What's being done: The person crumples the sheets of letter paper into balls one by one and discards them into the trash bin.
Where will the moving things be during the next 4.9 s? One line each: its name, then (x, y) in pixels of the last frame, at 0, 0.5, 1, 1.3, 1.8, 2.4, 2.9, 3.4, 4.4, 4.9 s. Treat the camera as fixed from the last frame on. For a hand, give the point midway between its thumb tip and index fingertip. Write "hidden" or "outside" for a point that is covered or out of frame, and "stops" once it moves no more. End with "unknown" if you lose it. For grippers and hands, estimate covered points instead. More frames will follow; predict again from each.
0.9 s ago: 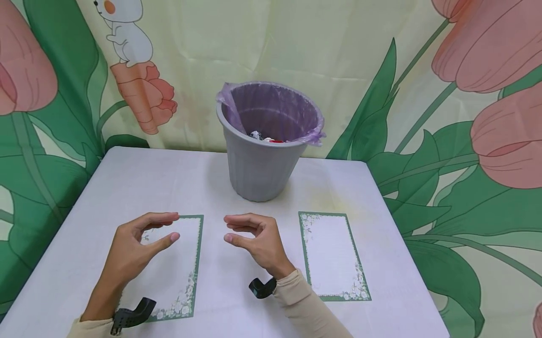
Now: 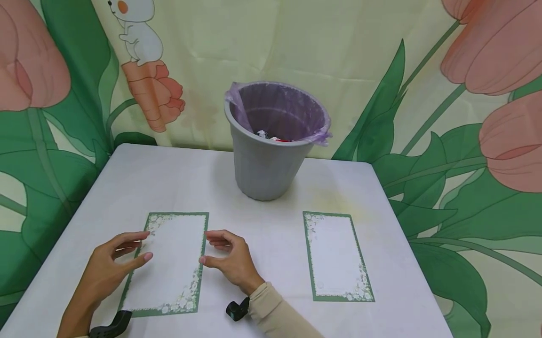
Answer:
green-bordered letter paper: (168, 262) (168, 262) (166, 263) (167, 264) (170, 264) (172, 259) (183, 257) (199, 256) (218, 254) (223, 254)
left hand: (152, 245) (148, 249) (146, 246) (142, 245) (149, 247) (150, 244) (158, 239) (175, 236) (200, 234) (204, 238)
right hand: (203, 247) (194, 256) (191, 258) (193, 258) (199, 253) (204, 253) (211, 254) (226, 251) (242, 252) (247, 252)

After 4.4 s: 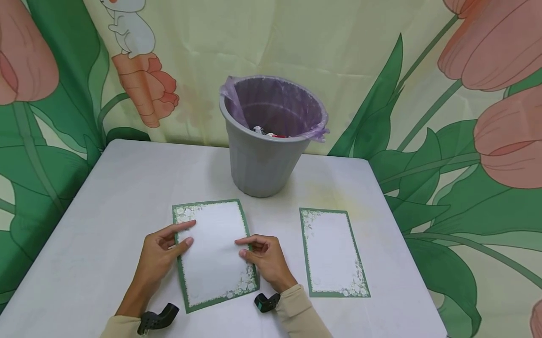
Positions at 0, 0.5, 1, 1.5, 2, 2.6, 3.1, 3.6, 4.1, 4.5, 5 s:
green-bordered letter paper: (214, 252) (219, 252) (222, 251) (221, 253) (223, 255) (224, 255) (223, 258) (220, 261) (220, 256) (224, 253) (229, 249)
left hand: (195, 232) (200, 236) (201, 239) (202, 240) (199, 237) (204, 238) (211, 240) (217, 245) (216, 247) (216, 255) (222, 247)
right hand: (239, 249) (243, 249) (246, 248) (246, 248) (249, 248) (247, 243) (240, 246) (236, 253) (238, 246) (244, 235) (244, 230)

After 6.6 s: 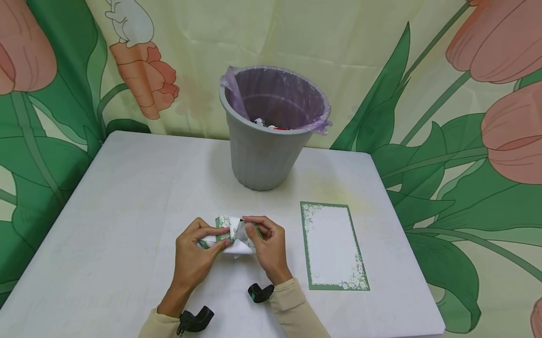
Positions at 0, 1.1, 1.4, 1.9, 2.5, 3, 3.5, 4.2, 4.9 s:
left hand: (232, 236) (231, 237) (233, 237) (230, 237) (219, 230) (218, 230) (225, 234) stops
right hand: (244, 223) (246, 230) (247, 233) (240, 237) (237, 246) (234, 241) (239, 239) (240, 232) (236, 234)

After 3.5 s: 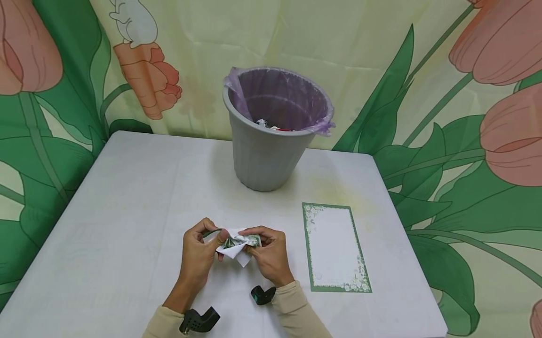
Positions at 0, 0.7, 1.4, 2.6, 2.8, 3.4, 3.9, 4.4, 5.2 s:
left hand: (227, 235) (235, 234) (231, 233) (238, 240) (238, 241) (242, 240) (241, 245) (236, 244) (226, 237)
right hand: (241, 240) (243, 233) (239, 235) (242, 236) (241, 235) (251, 231) (246, 234) (241, 235) (240, 242)

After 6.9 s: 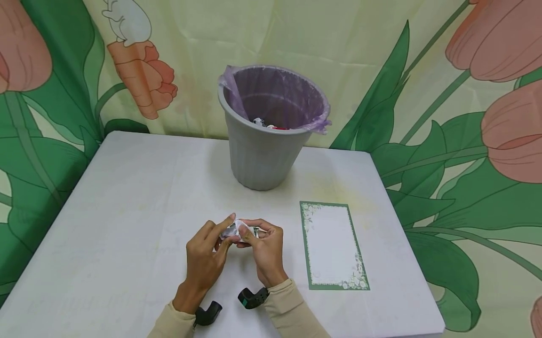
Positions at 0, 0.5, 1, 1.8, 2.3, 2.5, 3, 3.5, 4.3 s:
left hand: (239, 228) (228, 218) (227, 221) (235, 224) (236, 226) (237, 227) (238, 229) (241, 231) (247, 238)

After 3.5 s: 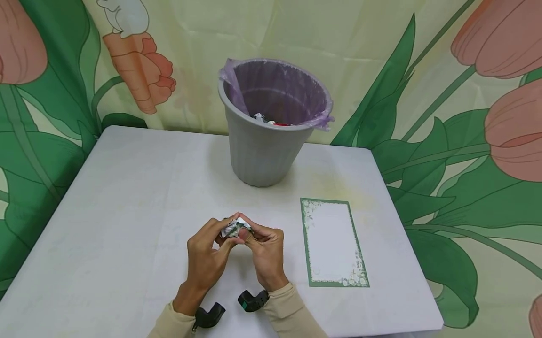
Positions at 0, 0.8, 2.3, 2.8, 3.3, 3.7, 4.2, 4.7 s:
green-bordered letter paper: (236, 227) (243, 236) (233, 231) (233, 228) (231, 230) (229, 233) (235, 238) (233, 237)
left hand: (242, 229) (247, 237) (236, 228) (235, 226) (234, 231) (225, 229) (230, 232) (234, 231)
right hand: (241, 223) (246, 227) (235, 227) (234, 225) (234, 226) (230, 231) stops

